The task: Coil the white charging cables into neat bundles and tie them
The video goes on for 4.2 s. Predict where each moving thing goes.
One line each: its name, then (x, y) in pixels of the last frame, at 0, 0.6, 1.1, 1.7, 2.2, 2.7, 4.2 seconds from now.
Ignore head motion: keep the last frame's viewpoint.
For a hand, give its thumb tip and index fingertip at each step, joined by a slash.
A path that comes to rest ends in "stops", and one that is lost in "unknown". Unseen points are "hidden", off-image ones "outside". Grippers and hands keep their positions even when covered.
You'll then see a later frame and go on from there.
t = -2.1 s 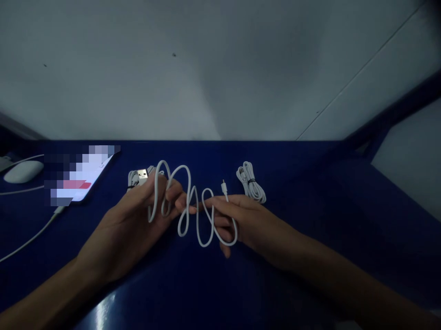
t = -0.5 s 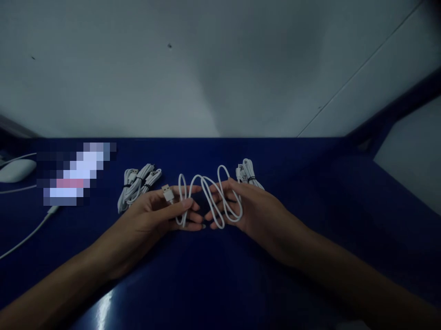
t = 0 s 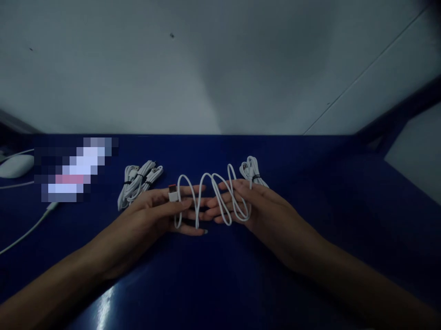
white USB charging cable: (209, 196) (207, 197) (208, 197) (209, 197) (208, 199) (209, 197) (211, 208)
left hand: (196, 198)/(208, 196) (190, 193)/(200, 189) (187, 191)/(196, 187) (187, 191)/(197, 186) (188, 189)/(199, 186) (188, 190)/(200, 182) (205, 216)/(212, 194)
right hand: (230, 179)/(217, 192) (229, 181)/(209, 193) (230, 182)/(213, 193) (227, 183)/(213, 194) (228, 184)/(211, 195) (219, 195)/(212, 191) (210, 200)/(217, 206)

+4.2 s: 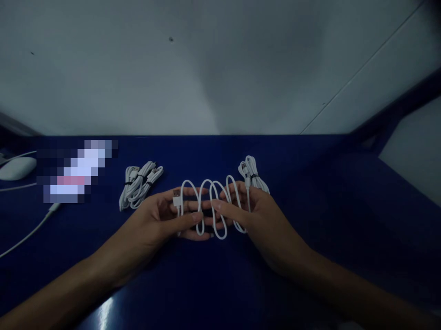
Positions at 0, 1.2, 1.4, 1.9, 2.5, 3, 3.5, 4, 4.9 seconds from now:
right hand: (210, 198)/(217, 204) (220, 187)/(217, 204) (215, 190)/(217, 206) (214, 197)/(228, 211) (214, 196)/(226, 212) (217, 197)/(222, 212) (221, 192)/(225, 217) (222, 186)/(234, 222) (215, 200)/(227, 212)

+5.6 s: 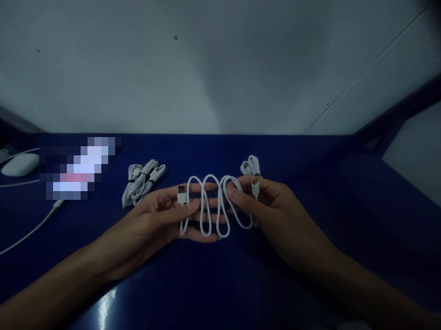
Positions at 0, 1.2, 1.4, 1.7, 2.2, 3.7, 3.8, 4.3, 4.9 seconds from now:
left hand: (199, 201)/(214, 188) (200, 198)/(210, 185) (198, 197)/(208, 183) (199, 197)/(209, 184) (200, 197)/(209, 185) (196, 191)/(208, 182) (196, 192)/(207, 181) (194, 196)/(204, 184) (193, 195)/(205, 183)
right hand: (226, 186)/(218, 196) (226, 189)/(221, 192) (225, 189)/(220, 190) (226, 188)/(218, 192) (228, 187)/(219, 192) (237, 176)/(219, 184) (237, 175)/(219, 183) (238, 176)/(223, 185) (239, 175)/(218, 186)

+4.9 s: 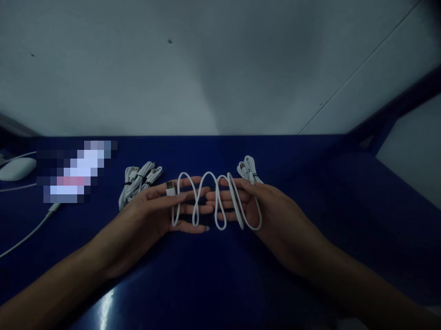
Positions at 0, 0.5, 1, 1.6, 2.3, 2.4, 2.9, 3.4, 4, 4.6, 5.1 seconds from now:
left hand: (190, 196)/(201, 185) (190, 195)/(202, 182) (187, 190)/(202, 181) (188, 190)/(201, 181) (188, 192)/(201, 181) (188, 192)/(201, 181) (189, 191)/(202, 181) (186, 192)/(199, 181) (186, 190)/(200, 180) (181, 187)/(195, 177) (180, 185)/(195, 176)
right hand: (235, 176)/(213, 187) (237, 175)/(215, 183) (239, 175)/(221, 178) (240, 172)/(223, 178) (241, 173)/(223, 176) (242, 172)/(223, 176) (242, 173)/(222, 175) (244, 174)/(224, 178) (245, 175)/(226, 177) (248, 171)/(229, 174) (248, 170)/(230, 173)

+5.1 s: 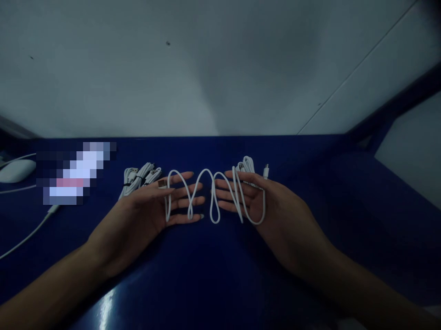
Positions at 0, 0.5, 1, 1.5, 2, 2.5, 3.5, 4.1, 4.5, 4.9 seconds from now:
right hand: (247, 170)/(229, 173) (248, 171)/(233, 175) (249, 171)/(233, 175) (248, 171)/(233, 175) (249, 171)/(229, 176) (243, 173)/(218, 180) (236, 175)/(219, 193) (231, 181)/(221, 194) (232, 180)/(222, 197) (233, 180)/(216, 196)

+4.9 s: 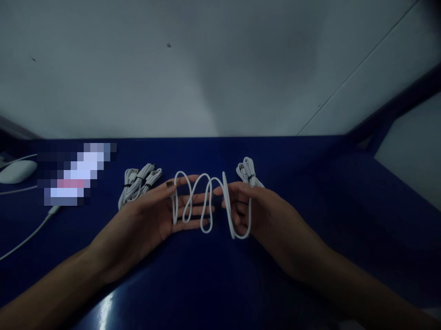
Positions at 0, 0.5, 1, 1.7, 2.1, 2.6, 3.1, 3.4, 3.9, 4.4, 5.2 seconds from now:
white USB charging cable: (209, 204) (210, 205) (209, 207) (211, 211) (209, 213) (198, 214) (194, 221) (199, 236) (209, 236) (209, 214) (219, 218)
left hand: (180, 182)/(202, 180) (194, 199)/(202, 188) (197, 206)/(203, 189) (197, 206)/(203, 191) (200, 212)/(211, 196) (191, 200)/(211, 191) (213, 244)/(212, 244) (204, 248)/(200, 249) (211, 207)/(202, 252) (209, 193)/(204, 234) (213, 205)/(205, 236)
right hand: (233, 181)/(216, 198) (230, 182)/(217, 200) (224, 184)/(227, 210) (216, 194)/(220, 211) (213, 201)/(216, 213) (205, 222)/(198, 191) (206, 218)/(204, 201) (207, 231)/(198, 214) (220, 200)/(228, 222) (207, 196)/(220, 220) (213, 197)/(224, 226)

